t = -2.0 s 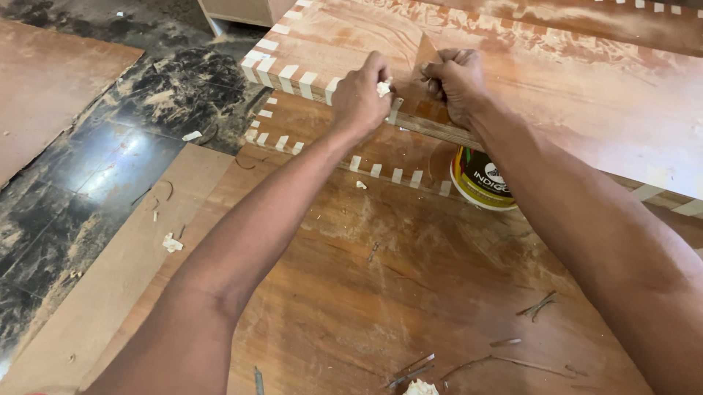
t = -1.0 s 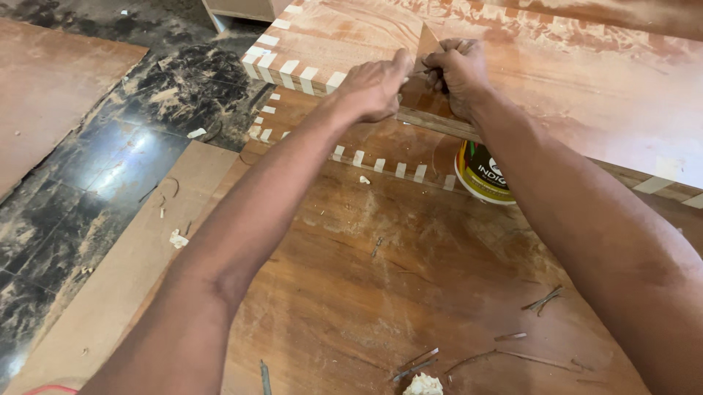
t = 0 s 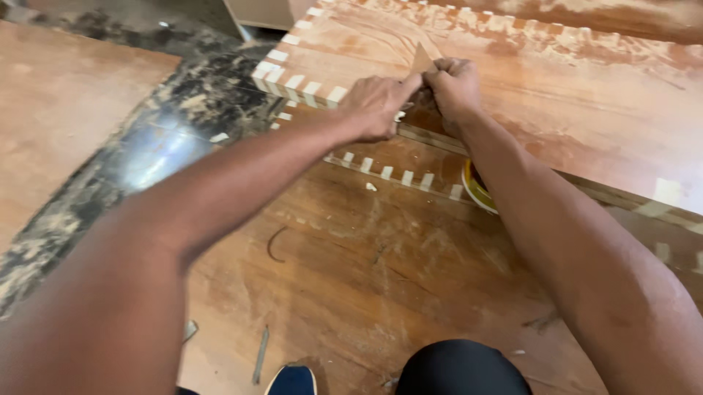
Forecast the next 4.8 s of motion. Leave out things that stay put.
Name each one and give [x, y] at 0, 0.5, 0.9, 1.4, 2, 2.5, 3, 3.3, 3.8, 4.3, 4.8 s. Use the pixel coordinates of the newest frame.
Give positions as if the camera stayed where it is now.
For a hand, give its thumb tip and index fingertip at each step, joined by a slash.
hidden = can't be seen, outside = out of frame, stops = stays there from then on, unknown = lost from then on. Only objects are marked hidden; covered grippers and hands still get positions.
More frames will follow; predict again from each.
brown laminate scraper piece: [422, 60] [422, 63] [431, 60] [424, 60] [400, 67] [385, 72] [391, 69] [381, 75] [394, 51] [410, 41] [400, 49]
crumpled wad of masking tape: [399, 115] [367, 118] [368, 146] [369, 175] [370, 203] [335, 141] [349, 136] [347, 142] [356, 88] [353, 124] [351, 154]
masking tape strip: [384, 110] [375, 102] [384, 113] [394, 124] hidden hidden hidden hidden hidden hidden hidden
masking tape strip: hidden hidden [375, 103] [375, 103] [375, 103] [375, 103] [375, 103] [375, 103] [373, 102] [382, 103] [368, 125]
left hand: [382, 110]/[406, 88] [371, 99]/[377, 83] [397, 113]/[403, 114] [389, 155]/[408, 139] [365, 203]/[381, 193] [353, 129]/[349, 124] [356, 119]/[359, 122] [349, 125]/[350, 122] [361, 96]/[368, 82] [359, 92]/[373, 81] [337, 136]/[354, 139]
right hand: [424, 73]/[420, 77] [422, 70]/[424, 72] [435, 63]/[434, 71] [429, 64]/[425, 71] [403, 74]/[406, 66] [391, 79]/[391, 82] [394, 76]/[396, 71] [387, 81]/[386, 79] [399, 61]/[402, 65] [413, 50]/[414, 52] [401, 60]/[408, 56]

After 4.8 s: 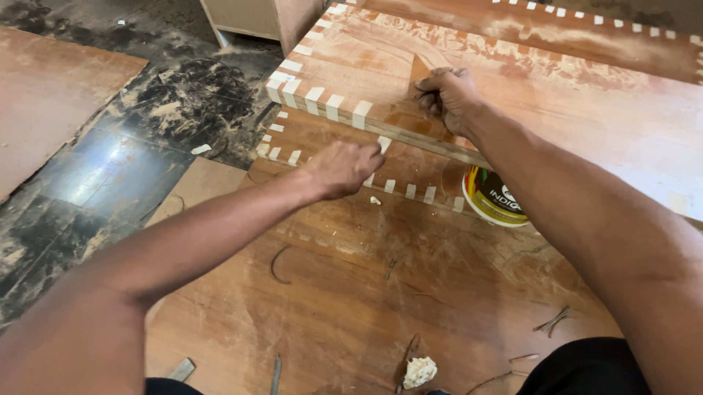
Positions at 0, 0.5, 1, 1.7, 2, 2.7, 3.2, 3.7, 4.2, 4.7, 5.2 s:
brown laminate scraper piece: [418, 72] [415, 75] [381, 78] [373, 82] [378, 82] [380, 84] [376, 88] [398, 60] [406, 59] [401, 59] [396, 55]
crumpled wad of masking tape: [361, 171] [354, 195] [344, 180] [373, 150] [370, 149] [363, 153] [348, 152] [351, 96] [346, 131] [326, 182] [337, 192]
masking tape strip: [360, 113] [360, 113] [360, 113] [360, 113] [360, 113] [360, 113] [360, 113] [366, 115] [364, 124] [362, 132] [361, 138]
left hand: [356, 153]/[370, 157] [373, 187]/[384, 179] [344, 170]/[345, 159] [370, 131]/[378, 137] [370, 132]/[378, 140] [370, 134]/[371, 140] [364, 138]/[354, 143] [360, 101]/[365, 93] [367, 105]/[360, 105] [346, 154]/[339, 159] [366, 175]/[367, 155]
right hand: [420, 82]/[426, 79] [416, 85]/[419, 82] [385, 87]/[383, 90] [379, 90]/[376, 89] [379, 89]/[377, 88] [386, 96]/[386, 90] [378, 91]/[378, 95] [400, 69]/[400, 73] [407, 64]/[405, 68] [405, 63]/[405, 68] [404, 63]/[399, 70]

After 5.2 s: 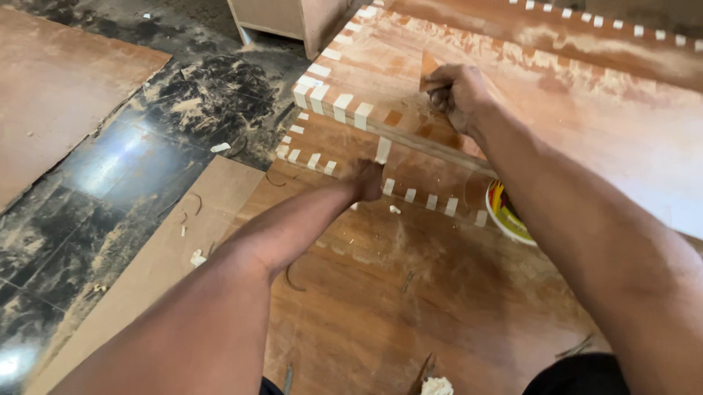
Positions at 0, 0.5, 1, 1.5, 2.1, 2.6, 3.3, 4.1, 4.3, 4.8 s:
brown laminate scraper piece: [428, 69] [425, 78] [419, 78] [368, 88] [366, 92] [374, 88] [420, 56] [422, 73] [422, 75] [424, 82]
crumpled wad of masking tape: [356, 204] [368, 181] [364, 198] [340, 177] [384, 163] [377, 164] [371, 108] [355, 177] [338, 209] [339, 229]
masking tape strip: [362, 115] [362, 115] [362, 115] [362, 115] [362, 115] [362, 115] [384, 102] [360, 144] [368, 142] hidden
left hand: [387, 188]/[388, 167] [386, 154]/[391, 164] [365, 178]/[366, 176] [351, 147]/[349, 162] [404, 139]/[378, 136] [399, 137]/[380, 140] [377, 109]/[383, 95] [365, 169]/[353, 165] [371, 184]/[374, 139] [370, 210]/[355, 200]
right hand: [437, 77]/[431, 85] [429, 83]/[431, 89] [422, 84]/[424, 89] [373, 94]/[372, 100] [370, 99]/[368, 102] [377, 96]/[375, 97] [420, 66]/[419, 68] [427, 76]/[423, 81] stops

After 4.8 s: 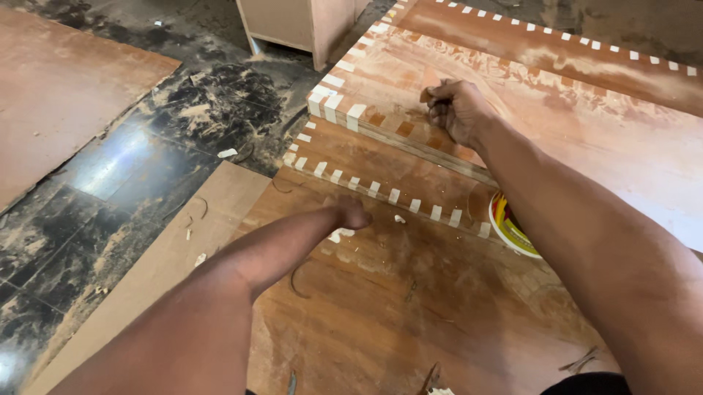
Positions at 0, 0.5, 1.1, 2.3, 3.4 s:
brown laminate scraper piece: [428, 90] [407, 77] [362, 82] [407, 59] [401, 76]
crumpled wad of masking tape: [342, 233] [323, 192] [367, 168] [350, 133] hidden
masking tape strip: [355, 116] [355, 116] [355, 116] [356, 102] [354, 136]
left hand: [372, 214]/[358, 205] [334, 177]/[338, 154] [392, 134]/[383, 146] [369, 113]/[364, 106] [350, 167]/[356, 153]
right hand: [434, 87]/[429, 92] [412, 88]/[410, 97] [372, 91]/[373, 94] [411, 71]/[410, 72] [403, 85]/[403, 82]

